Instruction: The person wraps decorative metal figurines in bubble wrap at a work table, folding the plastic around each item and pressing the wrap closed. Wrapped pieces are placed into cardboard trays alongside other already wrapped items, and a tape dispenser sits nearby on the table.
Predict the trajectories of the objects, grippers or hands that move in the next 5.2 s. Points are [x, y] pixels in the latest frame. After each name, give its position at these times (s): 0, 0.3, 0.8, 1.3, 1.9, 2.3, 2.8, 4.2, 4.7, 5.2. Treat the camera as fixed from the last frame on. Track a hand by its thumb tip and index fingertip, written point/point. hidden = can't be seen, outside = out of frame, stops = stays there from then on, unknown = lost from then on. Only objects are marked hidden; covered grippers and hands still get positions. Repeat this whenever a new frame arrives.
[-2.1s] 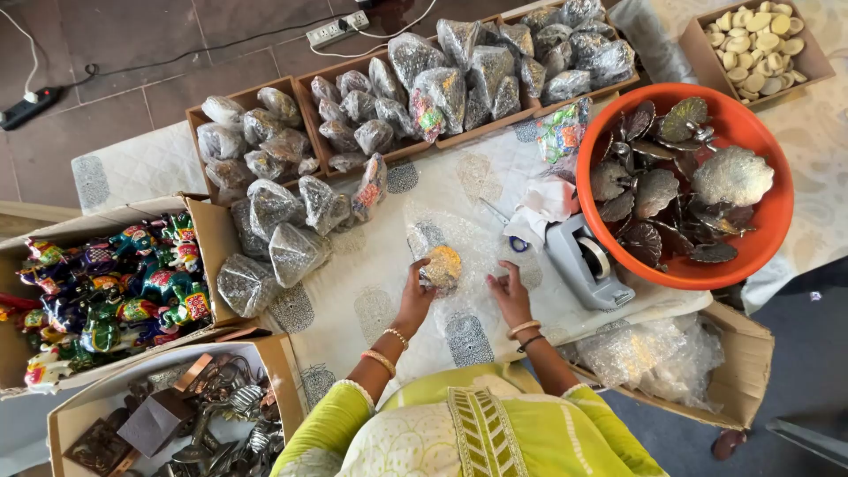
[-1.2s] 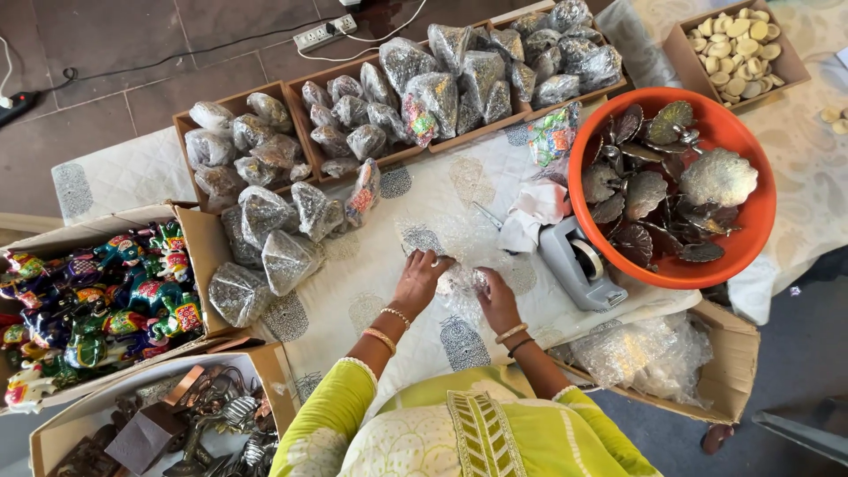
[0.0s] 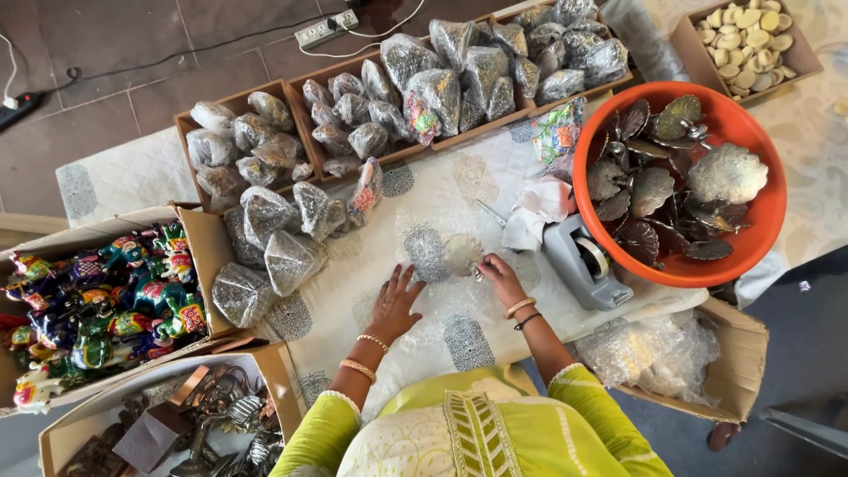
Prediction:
clear bubble wrap sheet: [448, 276] [448, 273] [447, 276] [456, 274] [463, 270] [462, 268] [464, 263] [469, 264] [462, 263] [458, 261]
left hand: [420, 318]/[424, 283] [420, 317]/[424, 282] [417, 271]/[405, 251] [434, 250]/[430, 224] [454, 284]/[470, 276] [452, 298]/[468, 284] [450, 300]/[472, 282] [442, 288]/[467, 265] [449, 288]/[467, 268] [450, 288]/[468, 269]
right hand: [481, 265]/[484, 267] [489, 258]/[486, 260] [472, 269]/[477, 269] [473, 268]/[476, 266] [477, 267]/[477, 263] [479, 263]/[476, 258] [459, 247]/[447, 220] [483, 293]/[481, 282] [465, 251]/[455, 236] [455, 244]/[458, 243]

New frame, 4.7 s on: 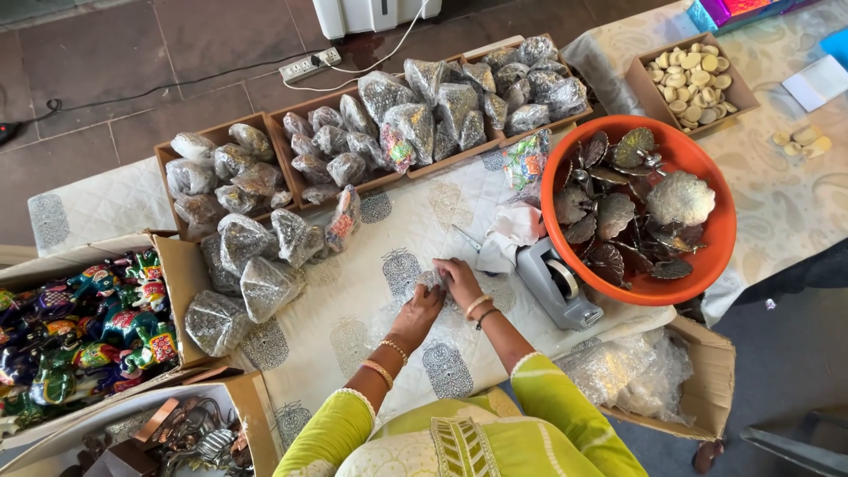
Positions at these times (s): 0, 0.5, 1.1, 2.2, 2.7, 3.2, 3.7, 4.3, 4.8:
clear bubble wrap sheet: [439, 288] [435, 286] [437, 288] [431, 296] [425, 299] [433, 290] [429, 293] [437, 309] [440, 309]
left hand: [426, 312]/[443, 291] [427, 312]/[444, 292] [425, 311]/[443, 292] [419, 317]/[403, 278] [417, 314]/[411, 315] [456, 317]/[441, 298] [449, 333]/[448, 321] [426, 296]/[430, 295] [427, 305]/[440, 281]
right hand: [441, 275]/[431, 261] [431, 269]/[434, 269] [440, 278]/[439, 275] [451, 308]/[429, 297] [451, 315]/[429, 300] [450, 311]/[444, 297] [438, 295]/[438, 291] [438, 298]/[442, 286] [436, 304]/[442, 293]

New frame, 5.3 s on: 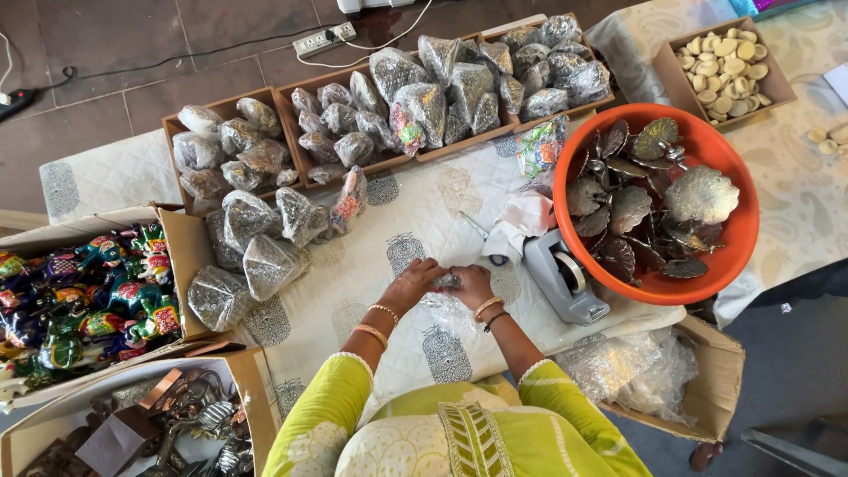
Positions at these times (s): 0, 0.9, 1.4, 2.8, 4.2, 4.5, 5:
clear bubble wrap sheet: [448, 298] [461, 300] [464, 294] [467, 301] [456, 294] stops
left hand: [436, 291]/[446, 270] [432, 298]/[451, 288] [438, 303]/[449, 293] [439, 301]/[450, 290] [443, 305]/[444, 291] [439, 302]/[448, 263] [443, 302]/[450, 265]
right hand: [443, 291]/[448, 272] [463, 301]/[466, 274] [441, 333]/[442, 314] [472, 339]/[481, 325] [448, 297]/[456, 278] stops

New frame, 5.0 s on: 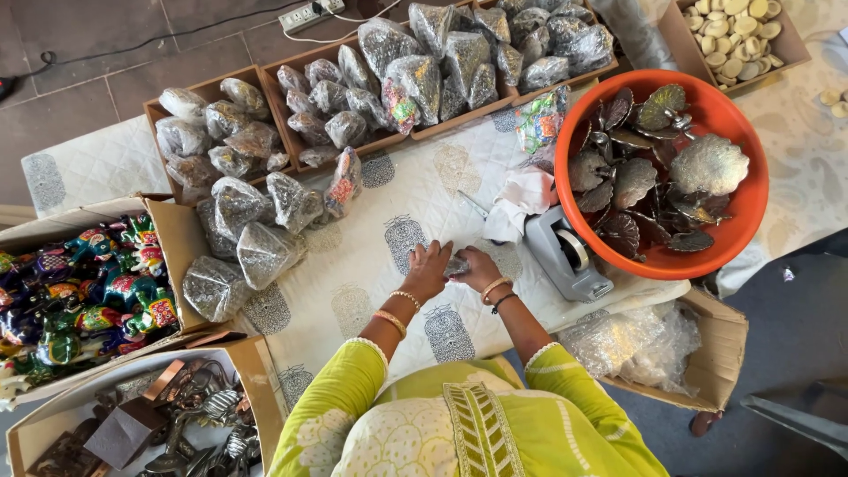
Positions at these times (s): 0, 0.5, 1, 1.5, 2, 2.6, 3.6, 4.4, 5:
clear bubble wrap sheet: [456, 273] [456, 274] [463, 270] [461, 264] [461, 262] [464, 262] [475, 258] [473, 259] [485, 252]
left hand: [446, 281]/[452, 243] [447, 282]/[453, 242] [447, 281]/[460, 268] [451, 277]/[458, 265] [449, 265]/[466, 246] [446, 262]/[461, 253] [444, 263]/[462, 253] [445, 263]/[463, 251] [457, 267]/[461, 255]
right hand: [451, 280]/[456, 261] [448, 282]/[456, 261] [467, 265]/[470, 253] [469, 270]/[468, 264] [473, 265]/[464, 259] [473, 268]/[466, 259] [489, 256]/[490, 251] [474, 260]/[480, 257] [502, 266]/[499, 267]

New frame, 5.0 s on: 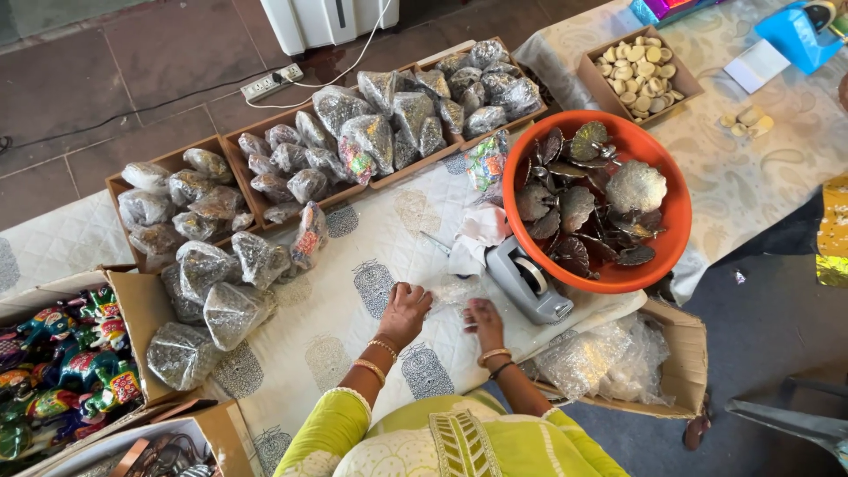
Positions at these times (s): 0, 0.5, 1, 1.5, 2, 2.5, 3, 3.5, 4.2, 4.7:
round metal figurine: [432, 294] [430, 299] [423, 305] [421, 309] [421, 308] [414, 311] [408, 313] [419, 312] [413, 311] [412, 309]
clear bubble wrap sheet: [452, 290] [446, 294] [436, 296] [428, 306] [428, 303] [416, 318] [411, 322] [420, 315] stops
left hand: [427, 308]/[430, 296] [424, 310]/[428, 297] [425, 311]/[420, 291] [429, 313]/[416, 298] [424, 315]/[415, 298] [423, 321]/[411, 296] [415, 324]/[403, 301] [429, 320]/[412, 304] [412, 309]/[400, 299] [410, 308]/[401, 299]
right hand: [471, 302]/[468, 303] [462, 289]/[470, 290] [430, 309]/[440, 299] [427, 300]/[435, 297] [424, 303]/[436, 303] [420, 300]/[432, 304] [414, 314]/[422, 304] [423, 314]/[431, 310] [421, 315]/[427, 293] [418, 316]/[415, 293]

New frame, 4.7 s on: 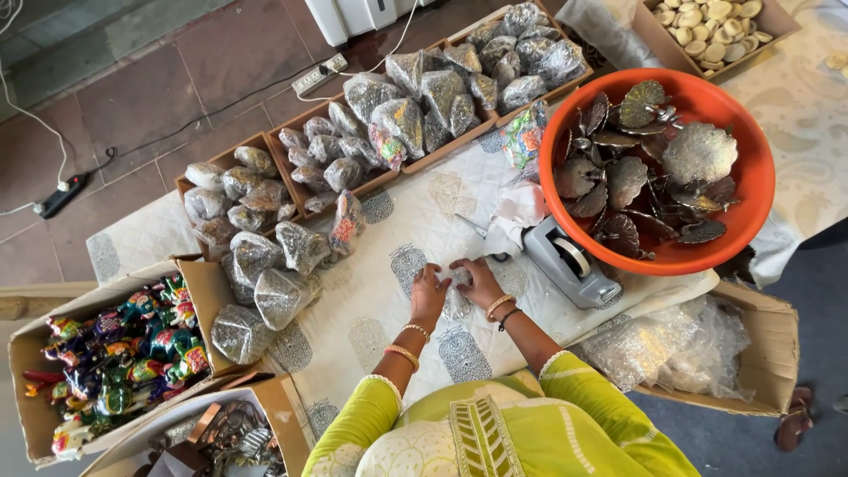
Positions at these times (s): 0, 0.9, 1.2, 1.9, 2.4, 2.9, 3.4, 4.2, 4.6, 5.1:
right hand: [456, 288]/[452, 265] [468, 269]/[479, 244] [470, 275]/[472, 258] [475, 275]/[476, 257] [461, 262]/[465, 245] [460, 290]/[454, 280] [464, 296]/[456, 283] [455, 288]/[453, 276] stops

